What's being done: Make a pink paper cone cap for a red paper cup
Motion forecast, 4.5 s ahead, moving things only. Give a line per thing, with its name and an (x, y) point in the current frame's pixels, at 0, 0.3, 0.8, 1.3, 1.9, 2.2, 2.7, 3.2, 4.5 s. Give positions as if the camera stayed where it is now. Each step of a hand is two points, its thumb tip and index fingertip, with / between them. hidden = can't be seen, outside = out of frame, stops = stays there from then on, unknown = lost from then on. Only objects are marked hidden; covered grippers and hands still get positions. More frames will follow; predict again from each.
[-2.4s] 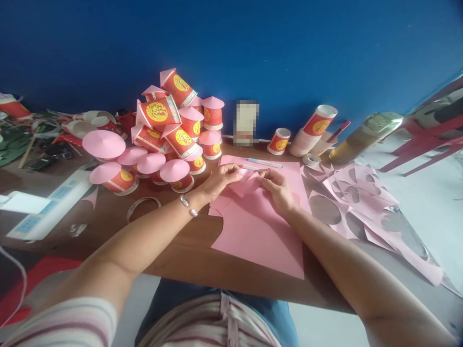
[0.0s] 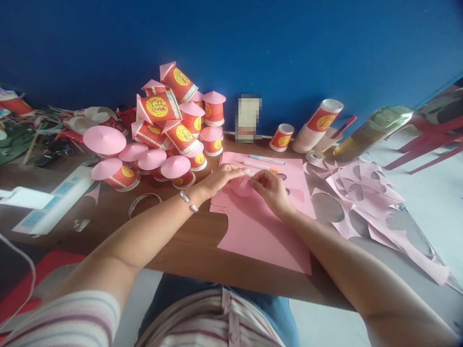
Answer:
pink paper cone: (244, 185) (245, 184) (245, 185) (243, 183) (246, 185) (247, 186) (246, 189) (251, 175) (246, 171)
left hand: (251, 171)/(243, 180) (251, 176)/(246, 179) (251, 176)/(244, 180) (249, 173)/(242, 178) (251, 175)/(244, 181) (251, 177)/(245, 183) (254, 174)/(248, 180) (250, 171)/(246, 173) (243, 165)/(244, 167)
right hand: (248, 181)/(254, 183) (252, 180)/(256, 183) (249, 179)/(254, 171) (249, 176)/(249, 178) (243, 186)/(250, 192) (244, 185)/(256, 194) (247, 180)/(253, 192) (259, 171)/(260, 180) (258, 173)/(257, 178)

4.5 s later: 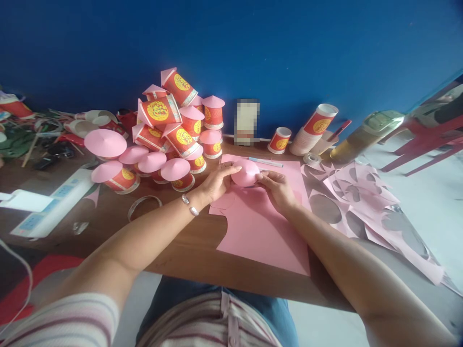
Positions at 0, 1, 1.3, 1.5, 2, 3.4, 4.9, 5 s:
pink paper cone: (245, 173) (245, 171) (243, 171) (245, 173) (247, 177) (238, 166) (242, 167) (244, 168)
left hand: (241, 167)/(243, 169) (240, 165)/(243, 169) (245, 172)/(249, 168) (246, 176)/(253, 170) (245, 176)/(251, 175) (232, 162)/(232, 160) (235, 162)/(234, 165) (236, 163)/(233, 169)
right hand: (256, 175)/(256, 180) (256, 175)/(255, 180) (254, 176)/(252, 181) (251, 180)/(250, 180) stops

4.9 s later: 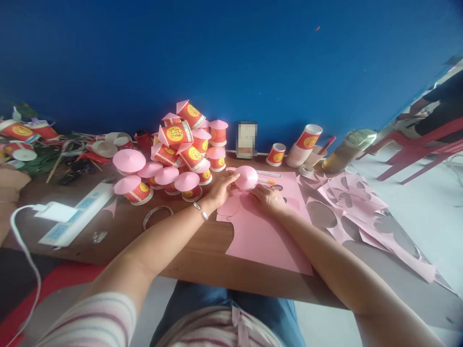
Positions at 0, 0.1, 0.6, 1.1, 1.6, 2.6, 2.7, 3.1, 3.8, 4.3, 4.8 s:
pink paper cone: (246, 177) (247, 178) (248, 182) (249, 181) (245, 175) (248, 166) (249, 171) (208, 210) (175, 212) (180, 210) (176, 208)
left hand: (240, 173)/(238, 176) (241, 174)/(238, 179) (243, 176)/(238, 182) (240, 175)/(238, 178) (237, 170)/(234, 174) (240, 170)/(236, 174) (240, 174)/(237, 178) (200, 211)/(196, 219) (166, 216)/(162, 220) (184, 219)/(184, 211) (181, 216)/(181, 212)
right hand: (253, 193)/(252, 195) (254, 192)/(253, 195) (262, 178)/(260, 189) (265, 176)/(261, 190) (252, 195)/(250, 196) (252, 196)/(249, 194) unknown

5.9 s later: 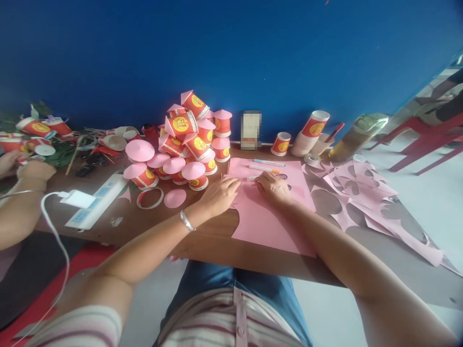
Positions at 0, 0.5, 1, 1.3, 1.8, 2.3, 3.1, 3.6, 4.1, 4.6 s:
red paper cup: (281, 144) (281, 144) (281, 144) (281, 144) (281, 144) (281, 144) (280, 142) (240, 179) (243, 186) (239, 181)
left hand: (235, 191)/(241, 185) (230, 182)/(235, 179) (224, 182)/(226, 186) (221, 182)/(224, 185) (220, 184)/(221, 185) (222, 185)/(224, 188) (237, 187)/(238, 190) (246, 190)/(239, 167) (246, 197)/(246, 177) (247, 194)/(241, 178)
right hand: (259, 180)/(255, 183) (259, 180)/(254, 177) (262, 181)/(259, 178) (272, 181)/(265, 176) (272, 180)/(265, 178) (268, 177)/(265, 171) (277, 142)/(279, 134) (244, 175)/(243, 163) (277, 164)/(274, 164) (280, 170)/(272, 168)

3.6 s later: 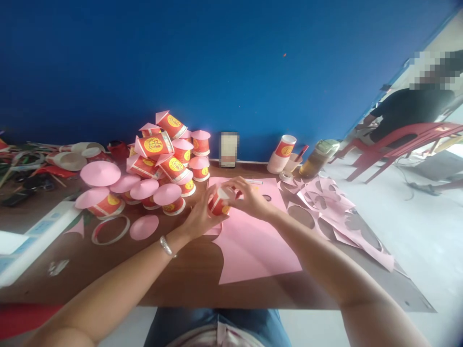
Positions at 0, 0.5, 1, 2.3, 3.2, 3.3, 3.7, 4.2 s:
red paper cup: (220, 201) (224, 208) (220, 203) (228, 221) stops
white pen with orange end: (243, 188) (243, 188) (243, 188) (224, 197) (238, 201) (253, 193) (254, 197) (254, 197)
orange pen cap: hidden hidden hidden (211, 193) (224, 203) (225, 202) (228, 197) (232, 191)
left hand: (227, 213)/(219, 188) (227, 221)/(226, 199) (228, 218)/(221, 200) (214, 195)/(216, 194) (226, 205)/(229, 206) (223, 204)/(225, 206) (222, 204)/(228, 203) (234, 194)/(236, 193)
right hand: (224, 198)/(223, 185) (257, 183)/(253, 182) (260, 188)/(253, 187) (235, 199)/(233, 201) (238, 194)/(232, 199) (248, 185)/(241, 190) (244, 190)/(240, 188) (244, 192)/(240, 191)

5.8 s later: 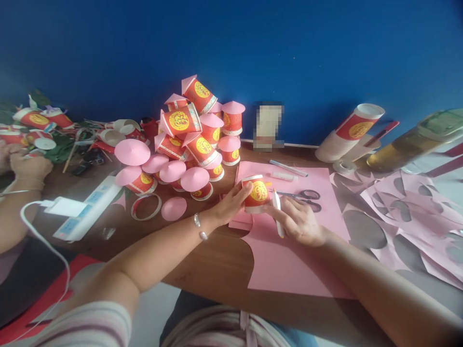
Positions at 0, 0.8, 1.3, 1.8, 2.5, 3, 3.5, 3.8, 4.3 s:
red paper cup: (256, 193) (258, 187) (257, 186) (253, 182) (258, 185) (259, 187) (257, 184) (258, 184) (253, 186)
white pen with orange end: (278, 213) (278, 213) (279, 212) (292, 214) (280, 218) (279, 219) (303, 216) (297, 216) (305, 229)
left hand: (254, 183)/(262, 182) (260, 192)/(266, 181) (257, 188)/(264, 180) (255, 186)/(264, 175) (264, 199)/(269, 188) (266, 203)/(268, 187) (267, 199)/(268, 185) (268, 200)/(272, 185) (255, 185)/(262, 179)
right hand: (275, 216)/(261, 208) (276, 212)/(259, 203) (276, 212)/(262, 203) (275, 215)/(268, 200) (276, 212)/(259, 207) (274, 212)/(258, 207) (284, 206)/(271, 193) (277, 207)/(266, 195) (278, 213)/(268, 209)

